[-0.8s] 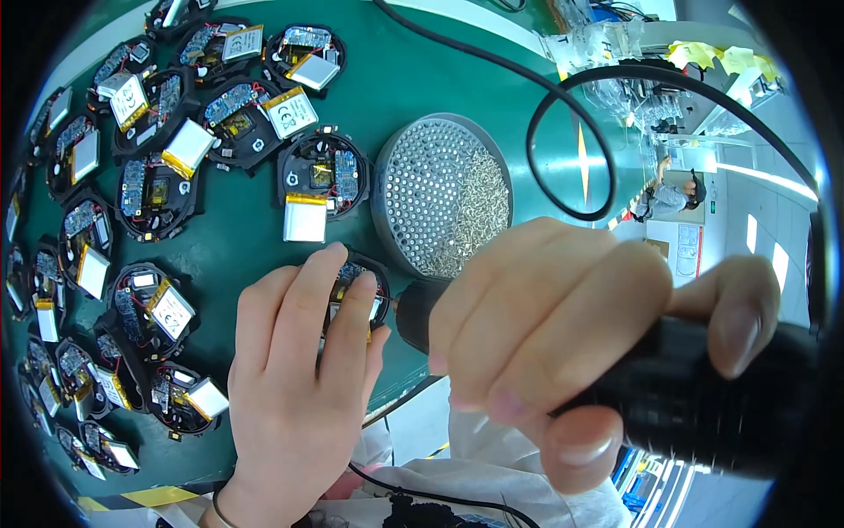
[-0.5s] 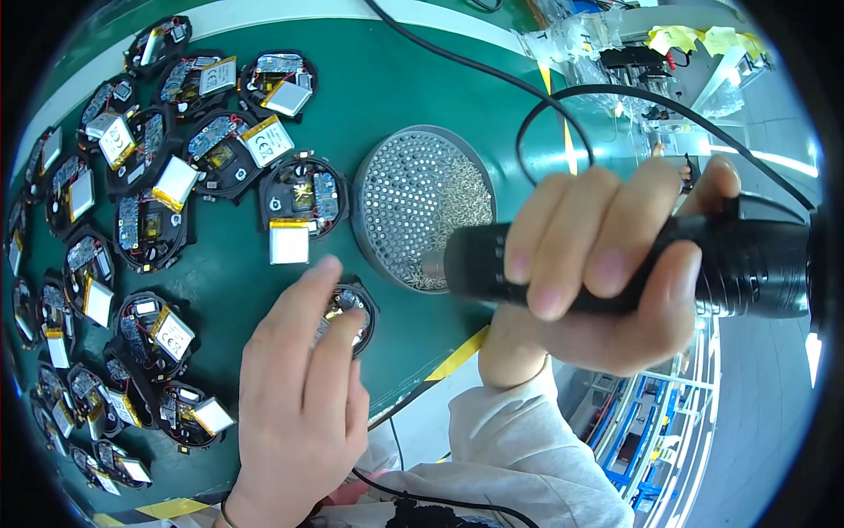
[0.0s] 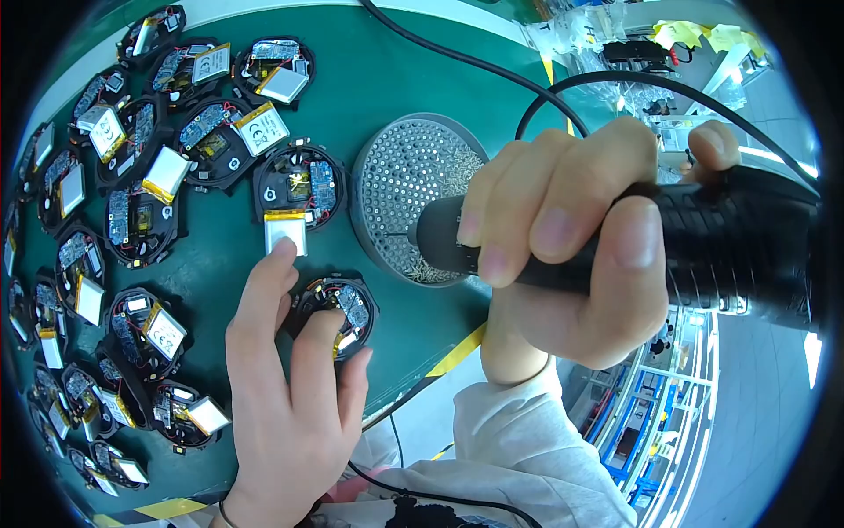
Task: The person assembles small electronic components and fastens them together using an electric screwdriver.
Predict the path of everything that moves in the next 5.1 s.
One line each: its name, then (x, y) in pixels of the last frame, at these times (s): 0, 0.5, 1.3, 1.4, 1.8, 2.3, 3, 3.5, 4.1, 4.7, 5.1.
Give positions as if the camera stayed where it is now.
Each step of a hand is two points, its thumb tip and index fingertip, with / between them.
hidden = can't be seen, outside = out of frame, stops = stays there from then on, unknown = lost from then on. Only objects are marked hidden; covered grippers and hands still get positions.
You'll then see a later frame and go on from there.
black electric screwdriver: (620, 244) (566, 307) (572, 306) (564, 306) (589, 301) (601, 286) (591, 314) (556, 357) (551, 407) (643, 242) (617, 230)
round black electronic assembly with battery: (334, 315) (333, 315) (344, 315) (345, 314) (343, 315) (332, 314) (332, 315) (341, 311) (337, 311) (299, 235) (281, 246)
round black electronic assembly with battery: (186, 413) (186, 413) (186, 413) (186, 413) (186, 413) (186, 413) (186, 413) (186, 413) (186, 413) (218, 416) (240, 417)
left hand: (344, 355)/(333, 317) (345, 362)/(337, 318) (348, 361)/(345, 319) (348, 360)/(342, 317) (359, 359)/(339, 308) (352, 348)/(345, 335) (369, 355)/(338, 321) (353, 355)/(330, 306) (356, 351)/(325, 310) (286, 352)/(255, 297) (281, 441)/(252, 422)
right hand: (665, 222)/(699, 62) (668, 398)/(729, 101) (677, 364)/(732, 127) (666, 362)/(723, 138) (690, 352)/(741, 158) (734, 297)/(718, 149) (715, 378)/(741, 161) (584, 489)/(780, 148) unknown

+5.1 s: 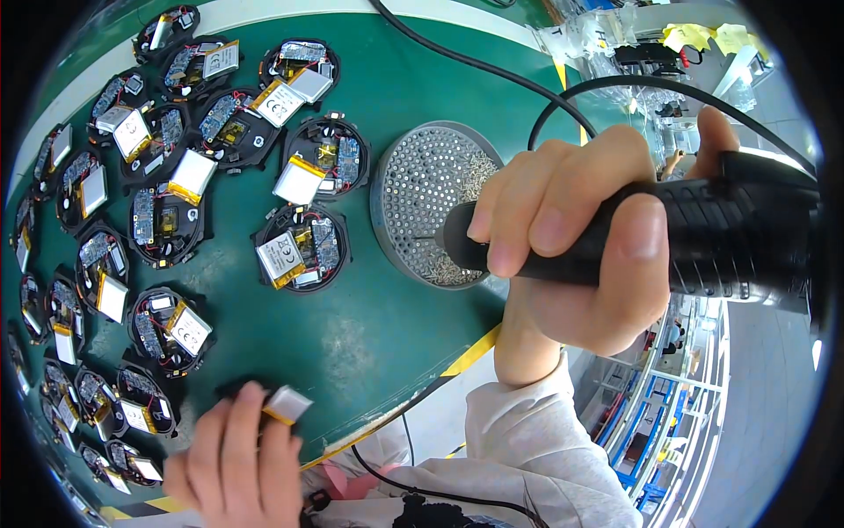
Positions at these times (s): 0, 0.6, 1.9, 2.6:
black electric screwdriver: (626, 238) (600, 309) (598, 327) (608, 306)
round black electronic assembly with battery: (257, 412) (372, 319) (368, 313) (368, 311)
left hand: (297, 436)/(270, 417) (366, 370)/(369, 335) (346, 359)/(358, 315) (351, 331)/(355, 310)
right hand: (677, 235)/(721, 79) (713, 389)/(761, 131) (720, 400)/(767, 129) (717, 400)/(769, 146)

